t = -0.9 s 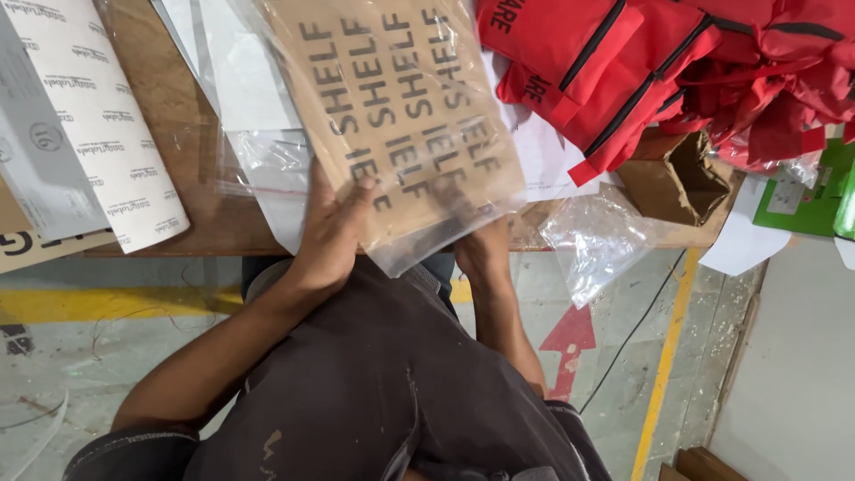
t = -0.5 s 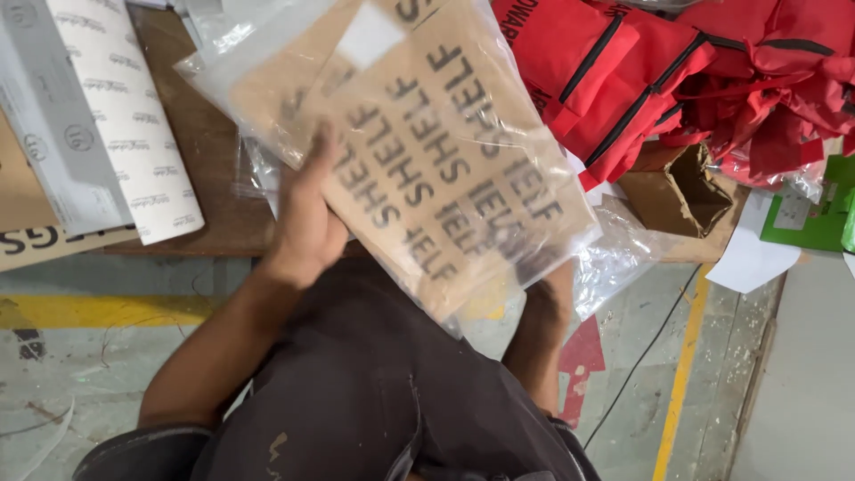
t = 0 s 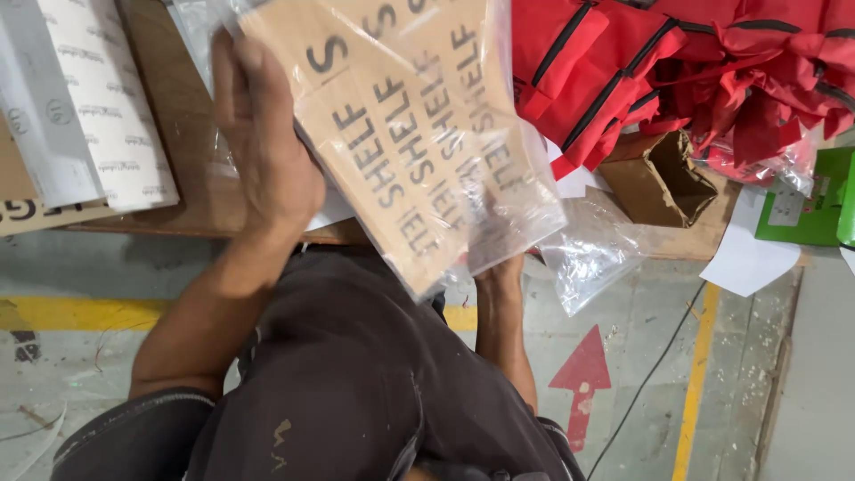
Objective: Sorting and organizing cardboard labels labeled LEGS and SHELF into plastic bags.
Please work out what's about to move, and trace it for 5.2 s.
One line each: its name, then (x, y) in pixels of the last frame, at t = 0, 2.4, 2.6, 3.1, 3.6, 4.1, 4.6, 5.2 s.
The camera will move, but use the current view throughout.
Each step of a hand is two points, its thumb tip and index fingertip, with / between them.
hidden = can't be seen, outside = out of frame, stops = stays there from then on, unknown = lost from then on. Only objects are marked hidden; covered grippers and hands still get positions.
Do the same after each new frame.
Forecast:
bagged brown SHELF labels: (407, 127) hidden hidden outside outside outside hidden hidden
stack of brown LEGS label sheets: (60, 114) (60, 114) (60, 114) (60, 114) (66, 110) (107, 139) (111, 159) (143, 211)
left hand: (256, 59)/(292, 39) (396, 192)/(396, 149) (409, 195)/(406, 152) (377, 228)/(356, 180) (271, 190)/(229, 153) (91, 168)/(23, 154) (85, 189)/(49, 168) (40, 257)/(14, 230)

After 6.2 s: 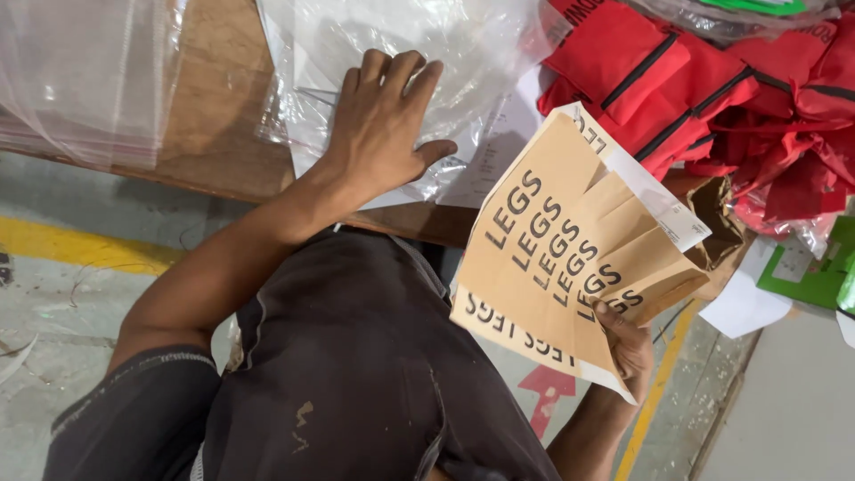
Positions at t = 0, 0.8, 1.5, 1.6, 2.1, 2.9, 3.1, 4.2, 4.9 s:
stack of brown LEGS label sheets: (568, 247) (510, 223) (491, 203) (489, 199) (499, 176) (494, 184) (495, 182) (486, 168) (486, 165)
clear plastic bag: (421, 53) (399, 58) (397, 63) (400, 65) (422, 63) (400, 61) (396, 63) (377, 42) (359, 51)
left hand: (449, 143)/(431, 65) (412, 123)/(418, 107) (415, 159)/(420, 144) (406, 139)/(413, 124) (375, 139)/(377, 120) (350, 155)/(376, 132) (344, 147)/(365, 143) (378, 148)/(356, 141) (368, 190)/(369, 185)
right hand: (595, 305)/(618, 269) (570, 266)/(576, 236) (541, 254)/(550, 234) (541, 254)/(554, 235) (540, 248)/(552, 232) (538, 248)/(551, 232) (538, 249)/(548, 232) (525, 244)/(532, 229) (523, 244)/(532, 237)

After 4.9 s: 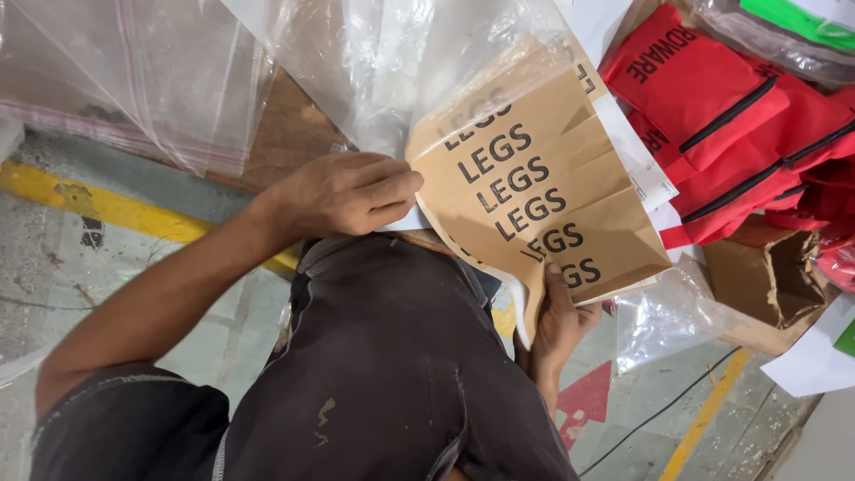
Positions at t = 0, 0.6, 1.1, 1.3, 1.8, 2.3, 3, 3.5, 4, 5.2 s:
stack of brown LEGS label sheets: (528, 180) (522, 196) (493, 180) (497, 165) (485, 147) (461, 139) (476, 124) (454, 116) (448, 89) (476, 36)
clear plastic bag: (407, 56) (404, 59) (403, 47) (404, 38) (380, 37) (375, 34) (416, 49) (395, 43) (430, 55) (464, 16)
left hand: (401, 198)/(402, 193) (481, 151)/(500, 89) (504, 117)/(534, 88) (439, 153)/(470, 117) (412, 179)/(429, 149) (523, 99)/(544, 66) (470, 160)/(492, 126) (522, 151)/(553, 116) (553, 181)/(568, 163) (492, 260)/(523, 244)
right hand: (557, 268)/(568, 261) (551, 265)/(571, 251) (532, 251)/(537, 237) (533, 243)/(547, 225) (524, 229)/(536, 212) (510, 224)/(511, 214) (508, 209)/(517, 195) (499, 211)/(507, 195) (500, 207)/(504, 192) (527, 187)/(521, 169)

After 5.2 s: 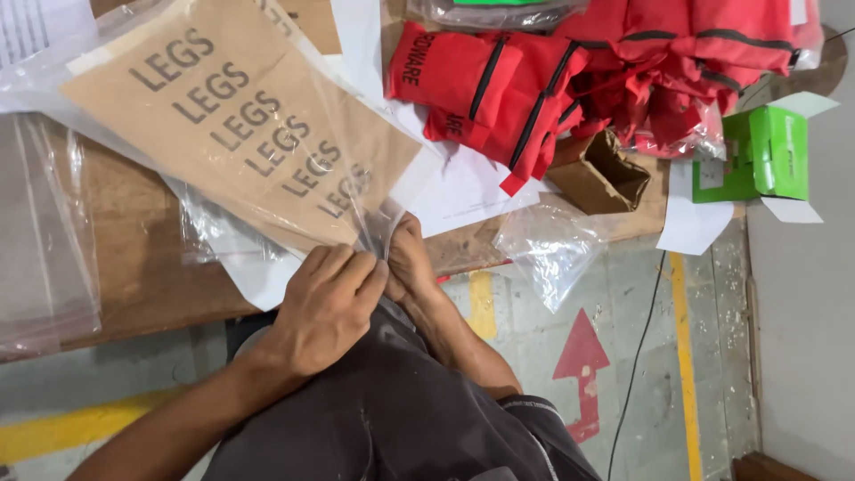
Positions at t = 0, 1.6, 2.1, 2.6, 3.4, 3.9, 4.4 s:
stack of brown LEGS label sheets: (247, 123) (255, 143) (270, 130) (303, 133) (314, 115) (328, 116) (331, 110)
clear plastic bag: (227, 114) (242, 129) (261, 120) (293, 123) (304, 103) (321, 106) (325, 102)
bag of green and white sheets: (505, 7) hidden hidden outside hidden hidden hidden
left hand: (361, 289)/(377, 264) (271, 212)/(273, 202) (275, 209)/(278, 195) (301, 202)/(292, 184) (300, 184)/(297, 163) (308, 177)/(302, 154) (315, 176)/(308, 152)

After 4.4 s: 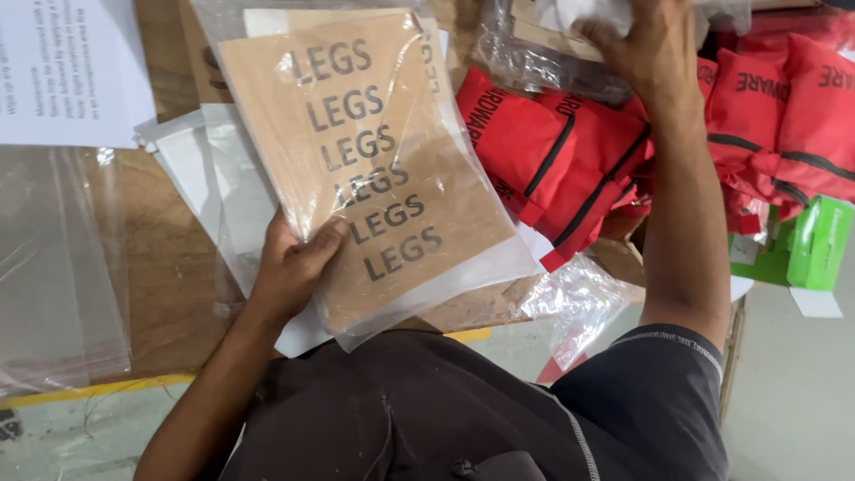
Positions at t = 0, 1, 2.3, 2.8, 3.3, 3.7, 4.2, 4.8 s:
bag of green and white sheets: hidden hidden hidden hidden hidden (639, 21) outside outside
bagged bundle of brown and white labels: (561, 33) (585, 30) (585, 33) (585, 37) (584, 41) (584, 46) (596, 17) (564, 27)
left hand: (342, 226)/(336, 195) (343, 225)/(345, 202) (350, 226)/(356, 210) (348, 228)/(351, 204) stops
right hand: (587, 43)/(603, 1) (594, 59)/(616, 10) (587, 71)/(605, 36) unknown

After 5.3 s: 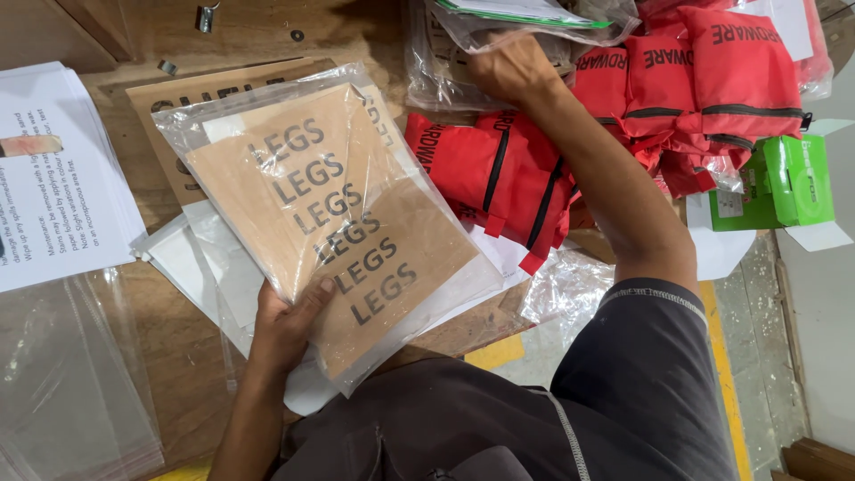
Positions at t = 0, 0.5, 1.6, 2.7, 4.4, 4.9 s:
bag of green and white sheets: (528, 16) hidden (493, 14) hidden hidden (511, 41)
bagged bundle of brown and white labels: (457, 64) (475, 37) (470, 56) hidden (464, 96) (464, 96)
right hand: (473, 54)/(466, 33) (534, 16)/(525, 16) (503, 55)/(488, 34) unknown

